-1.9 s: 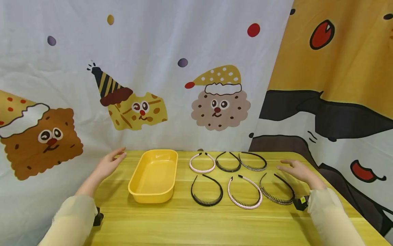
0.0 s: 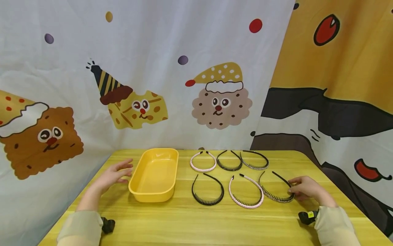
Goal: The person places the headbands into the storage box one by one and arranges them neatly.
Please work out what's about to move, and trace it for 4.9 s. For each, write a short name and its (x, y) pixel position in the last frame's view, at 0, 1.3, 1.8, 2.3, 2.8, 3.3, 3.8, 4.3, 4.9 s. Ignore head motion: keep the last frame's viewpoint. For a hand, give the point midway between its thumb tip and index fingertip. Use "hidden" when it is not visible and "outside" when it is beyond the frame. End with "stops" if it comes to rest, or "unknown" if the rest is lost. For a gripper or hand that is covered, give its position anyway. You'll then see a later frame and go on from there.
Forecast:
dark gray toothed headband: (276, 187) (279, 184) (279, 182) (277, 179) (275, 172) (272, 168) (269, 168) (264, 168) (258, 166)
left hand: (132, 165) (136, 172) stops
right hand: (291, 187) (294, 183) (296, 180) (294, 177) (290, 170) (287, 165) (283, 165) (278, 164) (273, 162)

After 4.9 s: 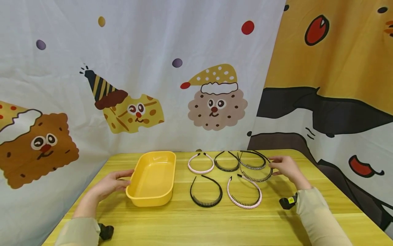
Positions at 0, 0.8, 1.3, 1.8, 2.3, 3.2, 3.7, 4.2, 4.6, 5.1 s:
dark gray toothed headband: (255, 166) (250, 165) (247, 164) (243, 163) (241, 162) (233, 160) (229, 160) (224, 160) (222, 160) (217, 159)
right hand: (270, 162) (264, 158) (260, 158) (257, 157) (254, 156) (246, 152) (241, 153) (236, 152) (233, 152) (229, 151)

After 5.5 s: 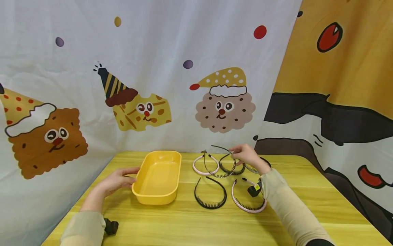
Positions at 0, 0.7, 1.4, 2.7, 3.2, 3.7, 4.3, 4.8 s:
dark gray toothed headband: (219, 162) (214, 163) (208, 164) (196, 161) (188, 160) (182, 161) (173, 160) (167, 163)
right hand: (231, 154) (225, 155) (219, 155) (206, 152) (199, 152) (194, 152) (185, 152) (179, 154)

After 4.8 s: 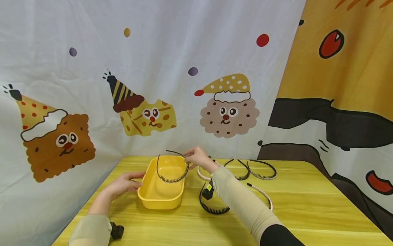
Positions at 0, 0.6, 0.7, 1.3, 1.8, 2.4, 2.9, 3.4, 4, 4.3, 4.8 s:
dark gray toothed headband: (173, 167) (169, 170) (169, 171) (167, 176) (167, 179) (167, 182) stops
right hand: (184, 158) (180, 162) (180, 163) (177, 166) (175, 168) (175, 168) (179, 164) (196, 168) (227, 172) (244, 173) (263, 183)

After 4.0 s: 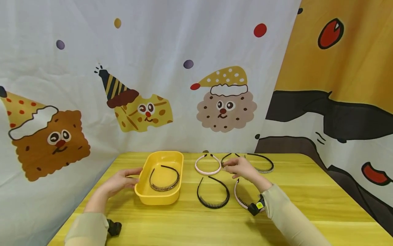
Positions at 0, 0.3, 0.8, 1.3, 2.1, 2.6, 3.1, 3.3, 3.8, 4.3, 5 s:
pink headband with black teeth: (251, 195) (251, 195) (251, 195) (251, 195) (251, 194) (250, 194) (251, 194) (251, 193) (252, 195) (251, 193) (251, 187)
right hand: (225, 167) (242, 168) (260, 178) (265, 186) (263, 189) (263, 190) (263, 189) (263, 189) (263, 189) (264, 187) (264, 180)

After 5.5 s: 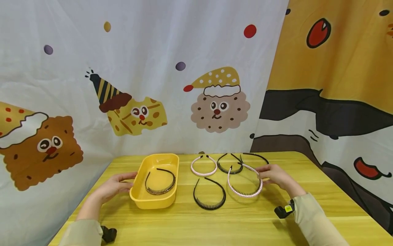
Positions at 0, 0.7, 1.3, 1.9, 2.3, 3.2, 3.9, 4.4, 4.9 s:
pink headband with black teeth: (245, 180) (242, 179) (237, 178) (234, 174) (229, 173) (218, 171) (208, 171) (202, 170) (195, 169)
right hand: (258, 174) (255, 172) (250, 171) (246, 167) (242, 164) (230, 162) (221, 162) (214, 161) (206, 161)

